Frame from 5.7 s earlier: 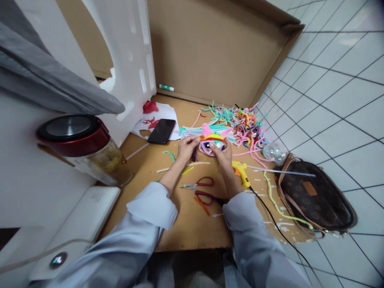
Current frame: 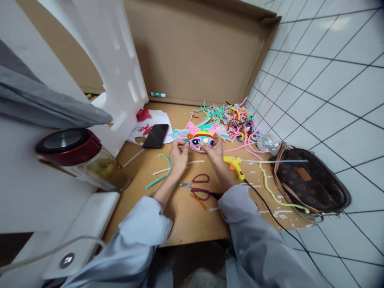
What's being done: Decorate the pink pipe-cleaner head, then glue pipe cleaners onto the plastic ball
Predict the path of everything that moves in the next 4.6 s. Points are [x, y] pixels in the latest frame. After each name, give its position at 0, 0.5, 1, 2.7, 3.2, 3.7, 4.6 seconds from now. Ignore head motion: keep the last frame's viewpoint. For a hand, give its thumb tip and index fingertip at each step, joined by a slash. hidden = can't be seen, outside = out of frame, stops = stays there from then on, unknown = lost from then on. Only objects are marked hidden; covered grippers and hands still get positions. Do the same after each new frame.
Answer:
purple tassel: [181, 149] hidden hidden [169, 144] stops
left hand: [186, 145]/[184, 144] [185, 151]/[187, 149] [185, 153]/[188, 146] [194, 150]/[188, 142] [194, 151]/[188, 144] [189, 152]/[189, 144] [191, 155]/[194, 148]
right hand: [201, 142]/[214, 133] [198, 144]/[209, 136] [199, 143]/[209, 135] [195, 144]/[202, 136] unknown

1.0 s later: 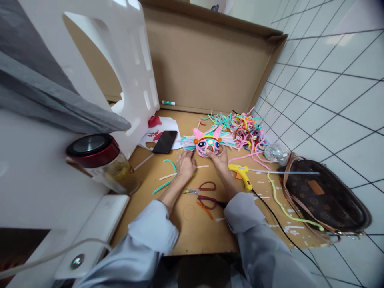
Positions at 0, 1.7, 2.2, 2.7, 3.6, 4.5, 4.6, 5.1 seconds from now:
yellow hot glue gun: [241, 173] [241, 173] [241, 173] [241, 173] [238, 172] [256, 167] [256, 167] [260, 171]
purple tassel: [221, 205] [221, 205] [221, 205] [221, 205] [221, 205] [221, 205] [221, 205] [217, 195]
left hand: [192, 160]/[195, 153] [201, 157]/[196, 149] [201, 158]/[195, 151] [196, 159]/[197, 151] [198, 162]/[202, 155] [197, 161]/[201, 155] [197, 161]/[201, 155] [198, 157]/[199, 156]

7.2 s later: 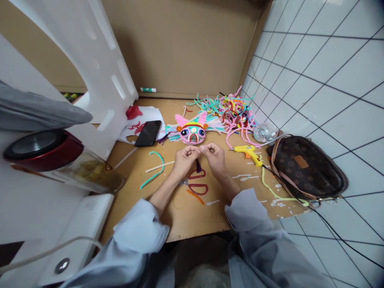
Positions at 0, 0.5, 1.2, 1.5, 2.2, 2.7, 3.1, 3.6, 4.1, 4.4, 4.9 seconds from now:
yellow hot glue gun: [249, 152] [249, 152] [249, 152] [249, 152] [249, 152] [244, 149] [232, 136] [226, 138] [221, 141] stops
purple tassel: [198, 166] [197, 165] [187, 164] hidden hidden hidden [186, 166] hidden hidden hidden hidden
left hand: [202, 150]/[199, 154] [201, 149]/[198, 153] [191, 143]/[189, 147] [173, 134]/[173, 139] [189, 141]/[186, 146] [193, 145]/[190, 148] [195, 144]/[190, 150] [195, 143]/[191, 151] [197, 146]/[193, 154] stops
right hand: [201, 146]/[203, 152] [212, 138]/[209, 145] [196, 154]/[198, 157] [193, 186]/[189, 175] [235, 143]/[240, 140] [244, 155]/[253, 150] [228, 140]/[232, 142] [223, 143]/[230, 141] [222, 147]/[228, 145] stops

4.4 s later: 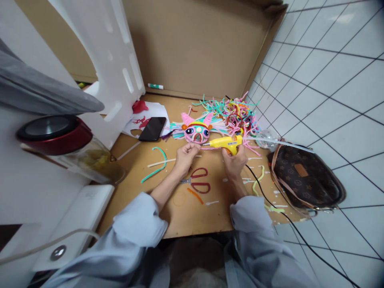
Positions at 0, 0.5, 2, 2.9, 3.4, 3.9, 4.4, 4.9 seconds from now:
yellow hot glue gun: [226, 142] [226, 142] [227, 142] [227, 143] [241, 149] [244, 161] [249, 165] [249, 165]
purple tassel: hidden hidden hidden hidden [190, 167] [190, 168] [199, 172] [198, 170]
left hand: [203, 145]/[197, 153] [203, 146]/[198, 152] [202, 147]/[199, 151] [202, 147]/[199, 150] [200, 144]/[195, 150] [201, 145]/[194, 151] [210, 150]/[204, 156] [208, 152]/[201, 159]
right hand: [225, 149]/[231, 148] [225, 149]/[231, 148] [226, 149]/[232, 148] [226, 149]/[232, 148] [240, 155]/[246, 150] [243, 164]/[248, 165] [207, 153]/[209, 151] [206, 153]/[206, 150]

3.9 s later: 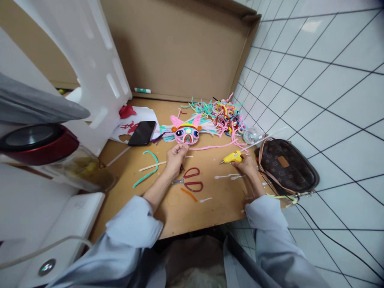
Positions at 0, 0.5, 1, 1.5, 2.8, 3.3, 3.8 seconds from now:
purple tassel: [182, 168] [190, 171] [189, 170] [189, 169] [211, 151] [211, 155] [205, 151]
left hand: [191, 145]/[185, 152] [200, 150]/[195, 155] [198, 151]/[192, 158] [199, 152]/[194, 158] [193, 137]/[193, 126] [190, 141]/[191, 130] [184, 145]/[185, 133]
right hand: [233, 161]/[238, 161] [197, 152]/[199, 150] [195, 153]/[196, 150] [196, 152]/[197, 150] [211, 137]/[215, 137] [207, 138]/[210, 139] [200, 135]/[203, 135]

